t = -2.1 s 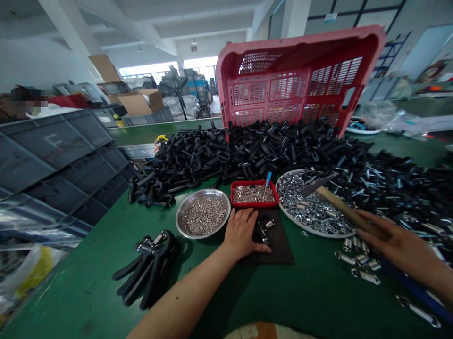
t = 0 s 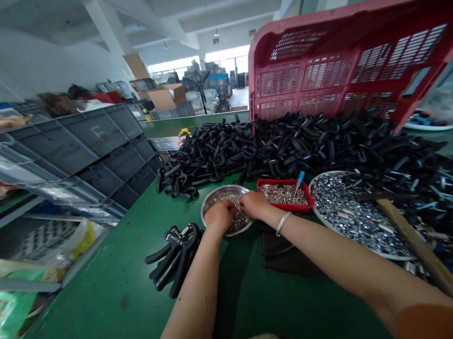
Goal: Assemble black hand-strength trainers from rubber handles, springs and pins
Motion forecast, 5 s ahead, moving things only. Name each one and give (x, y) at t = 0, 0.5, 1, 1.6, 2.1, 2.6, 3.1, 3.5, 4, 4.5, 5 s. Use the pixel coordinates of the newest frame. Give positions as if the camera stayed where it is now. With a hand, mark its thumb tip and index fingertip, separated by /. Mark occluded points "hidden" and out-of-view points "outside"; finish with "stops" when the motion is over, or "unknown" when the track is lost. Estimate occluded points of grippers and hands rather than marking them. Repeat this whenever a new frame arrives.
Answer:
black hand-strength trainer: (279, 243) (279, 243) (279, 243) (288, 237) (289, 237) (289, 238) (291, 239) (289, 244) (284, 239) stops
left hand: (235, 209)/(234, 208) (234, 208)/(234, 208) (242, 204)/(244, 203) (278, 228)/(277, 227) (280, 228)/(279, 227) (279, 228)/(278, 227) (287, 232)/(290, 230) (299, 236)/(293, 238) (279, 221)/(280, 218) (276, 227)/(279, 225) (275, 227)/(275, 227)
right hand: (238, 208)/(242, 208) (240, 207)/(241, 207) (272, 213)/(272, 214) (313, 225)/(309, 221) (313, 230)/(306, 225) (313, 230)/(307, 225) (309, 235)/(299, 228) (299, 238)/(293, 233) (298, 231)/(296, 232) (293, 231)/(291, 232) (294, 232)/(291, 232)

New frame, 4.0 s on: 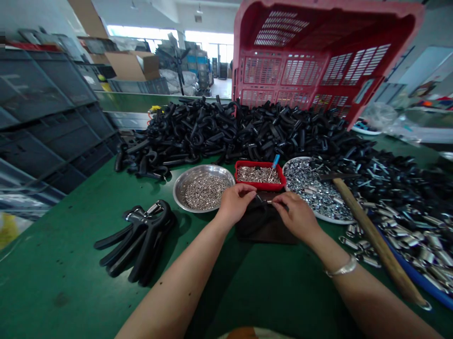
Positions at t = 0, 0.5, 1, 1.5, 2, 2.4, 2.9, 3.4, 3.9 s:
wooden-handled hammer: (367, 226) (367, 226) (367, 226) (367, 226) (367, 226) (367, 226) (367, 226) (366, 216) (375, 223)
black hand-strength trainer: (260, 213) (257, 212) (256, 212) (263, 214) (266, 213) (266, 214) (266, 215) (266, 216) (272, 214)
left hand: (257, 194)/(258, 192) (253, 201)/(256, 200) (252, 201)/(252, 202) (264, 200)/(265, 200) (264, 202)/(264, 204) (266, 203)/(264, 204) (265, 205)/(263, 207) (266, 205)/(270, 199) (270, 224)/(272, 209)
right hand: (273, 203)/(272, 204) (269, 205)/(266, 206) (269, 206)/(266, 207) (274, 221)/(266, 208) (278, 221)/(269, 209) (277, 221)/(269, 208) (279, 222)/(269, 210) (339, 210)/(343, 206) (370, 223)/(366, 218)

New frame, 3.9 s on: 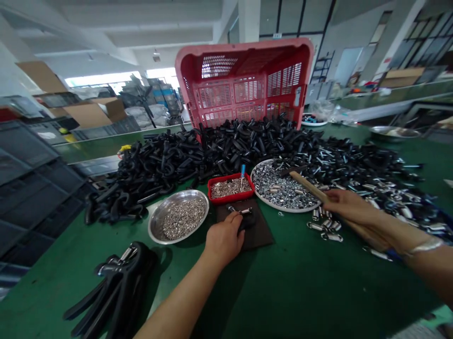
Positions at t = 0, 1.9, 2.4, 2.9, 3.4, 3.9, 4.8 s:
wooden-handled hammer: (327, 202) (280, 225) (293, 214) (307, 204) (322, 193) stops
black hand-strength trainer: (241, 221) (234, 224) (206, 230) (117, 265) (128, 247) stops
black rubber handle: hidden hidden hidden hidden hidden (250, 151) (271, 196)
left hand: (242, 231)/(241, 216) (236, 234)/(226, 213) (211, 249)/(199, 220) (131, 263)/(107, 262) (256, 223)/(257, 221) (247, 213)/(237, 198) (270, 200)/(272, 198)
right hand: (320, 203)/(319, 199) (300, 243)/(281, 221) unknown

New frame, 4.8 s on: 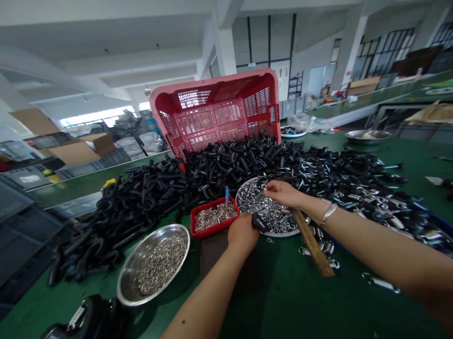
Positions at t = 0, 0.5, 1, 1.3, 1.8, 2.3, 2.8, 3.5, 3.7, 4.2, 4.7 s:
black rubber handle: (256, 222) (263, 214) (263, 215) (268, 214) (271, 213) (274, 211) (254, 214) (236, 256) (235, 256) (239, 257) (238, 236)
steel coil spring: (266, 189) (277, 205) (283, 208) (289, 211) (290, 216) (293, 214) (288, 216) (244, 236) (242, 236) (246, 236) (268, 217)
left hand: (255, 228)/(258, 224) (262, 219)/(260, 215) (262, 221)/(262, 215) (264, 216)/(266, 213) (269, 218)/(268, 215) (270, 214)/(270, 210) (263, 215)/(264, 215) (239, 237)/(238, 236) (238, 237)/(237, 236) (240, 238)/(240, 236) (253, 233)/(248, 230)
right hand: (264, 194)/(265, 195) (275, 206)/(276, 205) (280, 207)/(284, 205) (289, 211)/(290, 209) (288, 214)/(290, 212) (293, 212)/(293, 211) (286, 219)/(282, 212) (247, 241)/(246, 233) (243, 243)/(243, 235) (248, 242)/(247, 234) (267, 221)/(268, 209)

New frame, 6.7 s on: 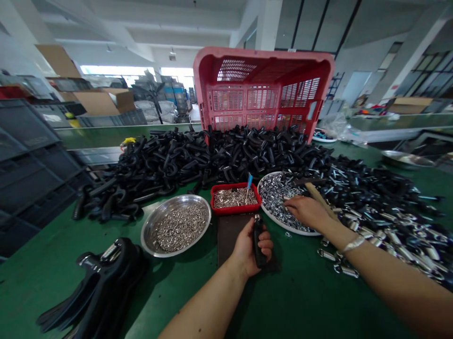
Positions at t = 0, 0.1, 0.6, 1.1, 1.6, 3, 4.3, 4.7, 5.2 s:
black rubber handle: (258, 243) (259, 243) (261, 243) (258, 246) (258, 245) (247, 241) (250, 229) stops
steel coil spring: (258, 218) (257, 219) (257, 219) (252, 222) (252, 223) (251, 214) (250, 213) (250, 213) (252, 216)
black-knobbed adjustment screw: hidden hidden hidden hidden hidden (255, 243) (263, 223) (263, 222) (258, 238)
left hand: (254, 218)/(263, 228) (254, 218)/(264, 228) (255, 216)/(264, 222) (261, 218)/(264, 223) (257, 216)/(263, 223) (253, 236)/(261, 236) (260, 216)/(256, 221) (259, 217)/(255, 221) (265, 251)/(257, 234)
right hand: (287, 206)/(283, 207) (287, 206)/(281, 207) (268, 217)/(261, 219) (318, 192)/(313, 188) (323, 189)/(322, 189) (269, 259)/(259, 245) (265, 219)/(265, 226) (265, 219)/(266, 235) (261, 226)/(253, 219)

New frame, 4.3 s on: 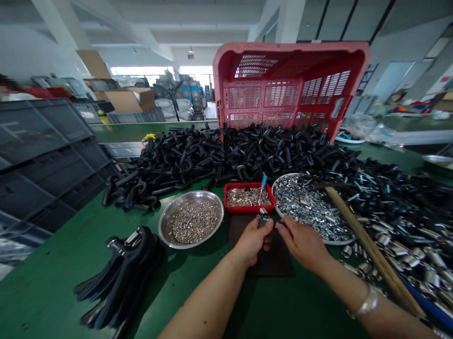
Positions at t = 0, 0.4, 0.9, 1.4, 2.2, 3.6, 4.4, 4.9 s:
wooden-handled hammer: (360, 234) (360, 234) (360, 234) (360, 234) (356, 225) (368, 228) (312, 263) (340, 219)
black rubber handle: (263, 231) (262, 232) (261, 232) (248, 230) (245, 233) (250, 235) (251, 238) (249, 230)
steel coil spring: (263, 214) (263, 214) (266, 218) (270, 234) (269, 234) (271, 235) (271, 235) (267, 224)
black-knobbed adjustment screw: (277, 225) (277, 225) (270, 240) (259, 241) (258, 244) (259, 242) (261, 246) (261, 236)
left hand: (275, 218)/(270, 223) (275, 220)/(270, 223) (279, 255)/(271, 236) (261, 231)/(253, 211) (245, 196)/(247, 191) (268, 248)/(260, 220) (262, 254)/(254, 227) (265, 247)/(250, 221)
right hand: (281, 221)/(279, 229) (281, 222)/(281, 238) (275, 229)/(267, 221) (303, 228)/(305, 223) (346, 224)/(350, 217) (352, 219)/(354, 212) (329, 282)/(306, 251) (342, 229)/(336, 215)

